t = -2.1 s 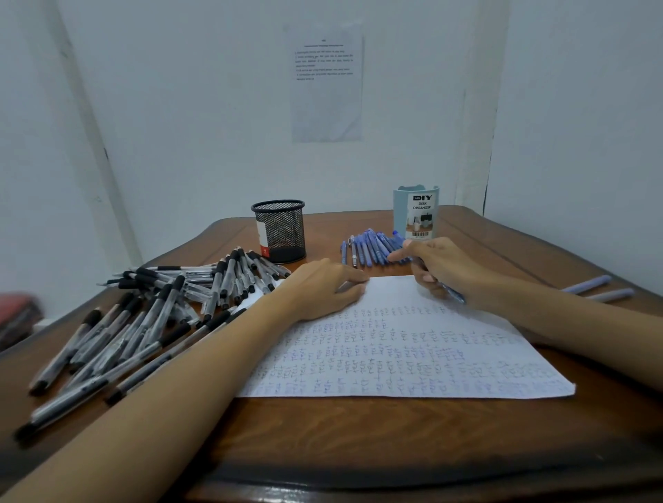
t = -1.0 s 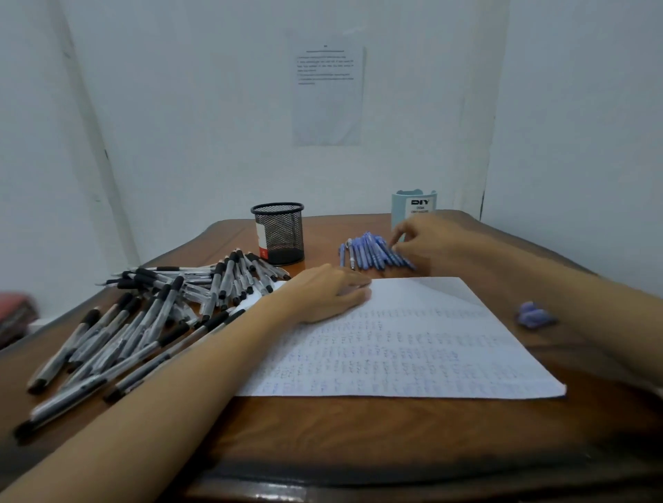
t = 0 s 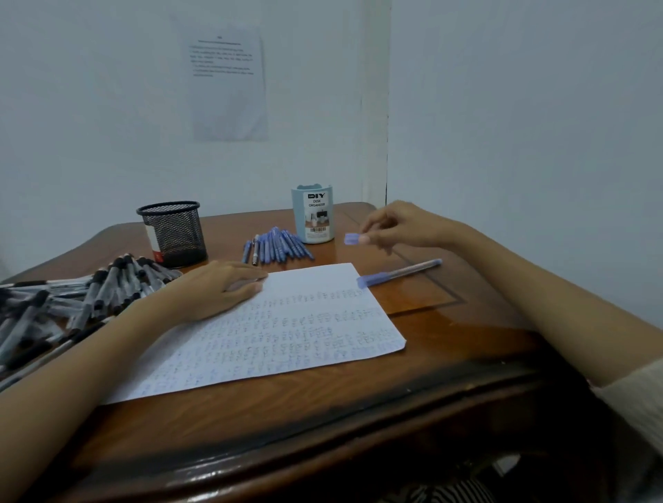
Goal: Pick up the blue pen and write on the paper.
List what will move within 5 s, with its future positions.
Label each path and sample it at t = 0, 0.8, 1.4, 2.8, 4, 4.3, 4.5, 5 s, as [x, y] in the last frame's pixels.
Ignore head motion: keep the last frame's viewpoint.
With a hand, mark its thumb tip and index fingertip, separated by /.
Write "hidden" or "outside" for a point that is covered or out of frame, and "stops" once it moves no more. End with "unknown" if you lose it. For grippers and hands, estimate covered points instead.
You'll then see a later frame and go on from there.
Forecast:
blue ballpoint pen: [365, 239] [326, 258] [317, 220] [285, 258] [286, 254] [289, 252] [285, 253] [350, 221]
blue pen cap: [352, 239] [294, 264] [298, 269] stops
left hand: [273, 282]/[271, 272] [250, 279]/[258, 268] [250, 279]/[259, 267] [250, 280]/[259, 268] [250, 280]/[260, 268] [249, 280]/[259, 268] [250, 278]/[262, 267] [255, 274]/[271, 261]
right hand: [359, 241]/[358, 242] [298, 265]/[296, 252] [318, 220]/[305, 215] [258, 286]/[286, 292] [263, 279]/[287, 287] [268, 279]/[287, 286] [260, 277]/[285, 286] [327, 232]/[332, 236]

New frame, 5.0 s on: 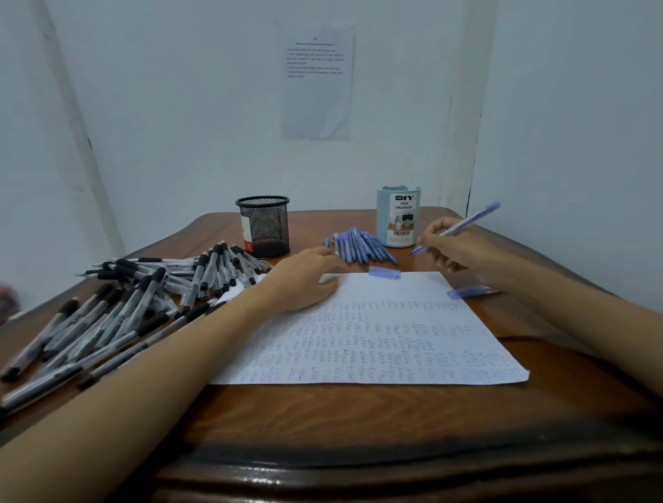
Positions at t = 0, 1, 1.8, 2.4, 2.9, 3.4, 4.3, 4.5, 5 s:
blue ballpoint pen: [456, 228] [440, 228] [433, 233] [437, 246] [373, 242] [382, 242] hidden hidden hidden
blue ballpoint pen: [481, 290] [481, 290] [481, 290] [481, 290] [481, 290] [481, 290] [521, 300] [515, 293] [437, 282]
blue pen cap: [384, 274] [359, 253] [386, 257] [385, 256] [332, 243] hidden hidden hidden hidden
blue pen cap: [462, 294] [462, 294] [462, 294] [462, 294] [462, 294] [460, 292] [458, 291] [447, 281] [386, 272]
left hand: [340, 274]/[355, 262] [354, 259]/[357, 252] [378, 260]/[382, 259] [373, 254]/[380, 257] [321, 246]/[326, 240] [320, 271]/[329, 269] stops
right hand: [416, 237]/[423, 241] [401, 232]/[403, 239] [402, 206]/[382, 221] [383, 220]/[376, 205] [380, 236]/[381, 237] [364, 223]/[365, 223] [464, 298]/[452, 287] [450, 285]/[446, 284] [389, 269]/[381, 257]

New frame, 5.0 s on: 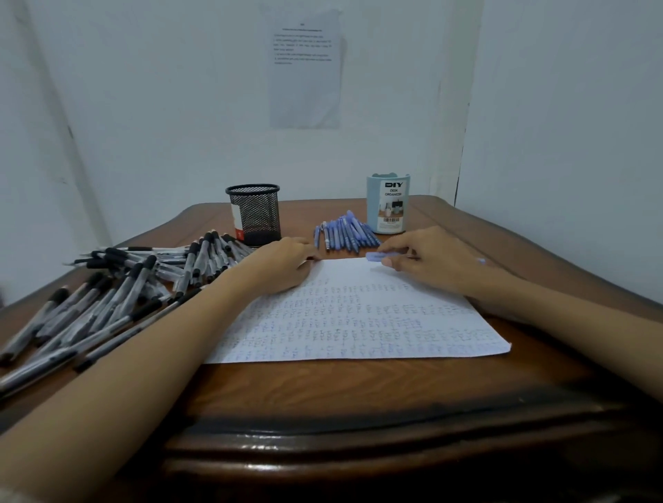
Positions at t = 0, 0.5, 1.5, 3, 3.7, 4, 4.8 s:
blue ballpoint pen: [425, 258] [433, 254] [389, 235] [396, 238] [394, 237] [397, 235] [454, 210]
left hand: [310, 257]/[325, 251] [311, 257]/[327, 250] [342, 269]/[349, 259] [348, 271]/[350, 264] [348, 271]/[350, 262] [348, 271]/[351, 262] [383, 271]/[390, 251]
right hand: [380, 253]/[372, 242] [382, 265]/[374, 234] [367, 247]/[368, 260] [357, 268]/[379, 272] [355, 263]/[378, 270] [360, 265]/[382, 267] [407, 225]/[407, 242]

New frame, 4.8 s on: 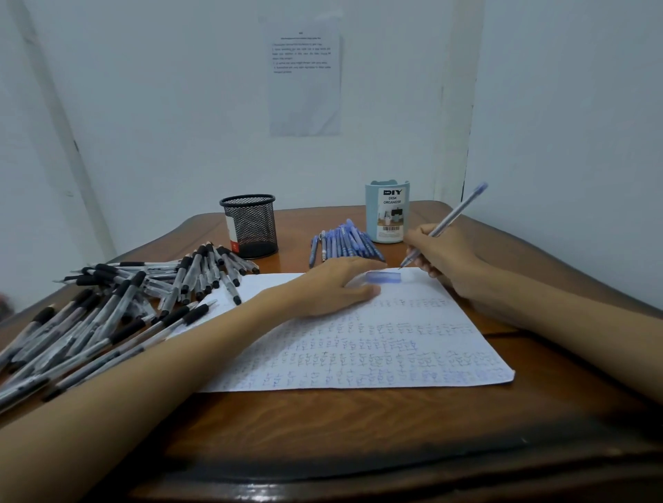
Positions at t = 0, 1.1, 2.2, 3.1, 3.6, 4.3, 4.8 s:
blue ballpoint pen: [443, 224] [421, 230] [421, 236] [378, 231] [354, 238] [356, 236] [349, 240]
blue pen cap: [384, 277] [370, 267] [371, 258] [336, 245] [319, 243] hidden hidden
left hand: [379, 285]/[387, 262] [369, 274]/[368, 267] [366, 266]/[367, 256] [329, 243]/[334, 232] [298, 239]/[304, 221] [301, 267]/[298, 263] [296, 265]/[297, 258]
right hand: [404, 235]/[404, 253] [393, 207]/[373, 246] [385, 214]/[361, 228] [374, 214]/[374, 215] [368, 236]/[365, 230] [348, 220]/[361, 225] [340, 225]/[349, 223]

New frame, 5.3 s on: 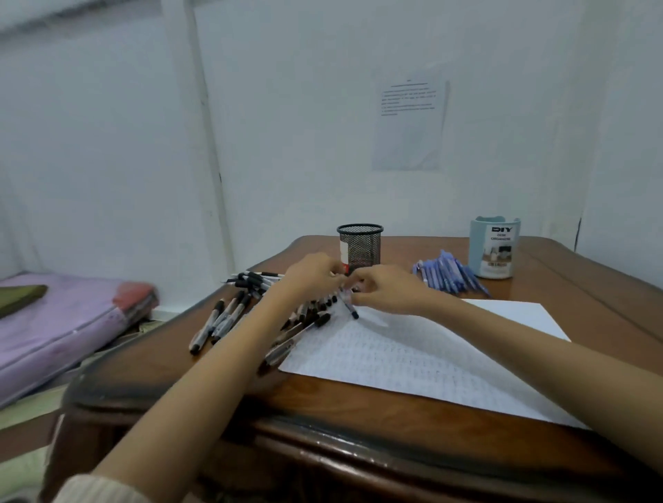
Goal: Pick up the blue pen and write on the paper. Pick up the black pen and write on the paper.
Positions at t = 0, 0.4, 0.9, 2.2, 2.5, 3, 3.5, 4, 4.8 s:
clear pen with black grip: [347, 302] [358, 309] [477, 262] [501, 263] [481, 277] [478, 280] stops
white sheet of paper with handwriting: [435, 349] [435, 349] [435, 349] [456, 370] [442, 373] [450, 369] stops
left hand: [344, 274]/[345, 276] [328, 295]/[333, 288] [338, 292]/[344, 287] [397, 307]/[408, 299] [406, 311]/[419, 298] stops
right hand: [344, 292]/[340, 286] [363, 305]/[359, 302] [472, 224]/[467, 227] [470, 248]/[463, 255] [432, 280]/[444, 291] [429, 303]/[459, 312] [433, 304]/[458, 312] [440, 308]/[463, 312] [435, 303]/[459, 312]

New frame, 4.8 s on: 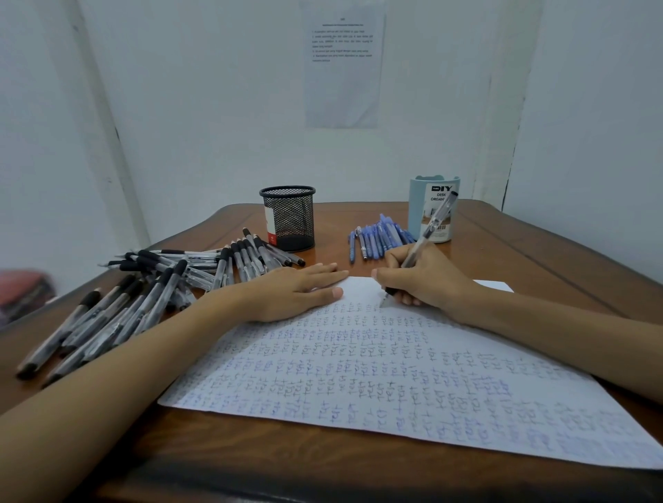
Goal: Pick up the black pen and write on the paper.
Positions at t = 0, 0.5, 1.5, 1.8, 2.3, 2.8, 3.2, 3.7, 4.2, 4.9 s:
clear pen with black grip: [421, 246] [420, 243] [461, 237] [469, 257] [529, 256] [521, 276] [521, 276] [521, 276] hidden hidden
clear pen with black grip: hidden hidden hidden hidden hidden hidden [285, 259] [308, 246] [432, 226] [415, 243]
left hand: [340, 290]/[354, 269] [341, 289]/[354, 268] [340, 292]/[354, 269] [340, 290]/[353, 269] [339, 290]/[350, 270] [319, 275]/[321, 276] [291, 302]/[300, 288] [292, 301]/[298, 279] [307, 293]/[314, 272] [311, 299]/[320, 281]
right hand: [373, 274]/[399, 283] [379, 272]/[401, 279] [424, 226]/[423, 237] [418, 230]/[407, 261] [502, 251]/[519, 257] [420, 227]/[415, 224] [289, 254]/[271, 245] [315, 249]/[310, 238] [433, 186]/[438, 175] [396, 205]/[396, 195]

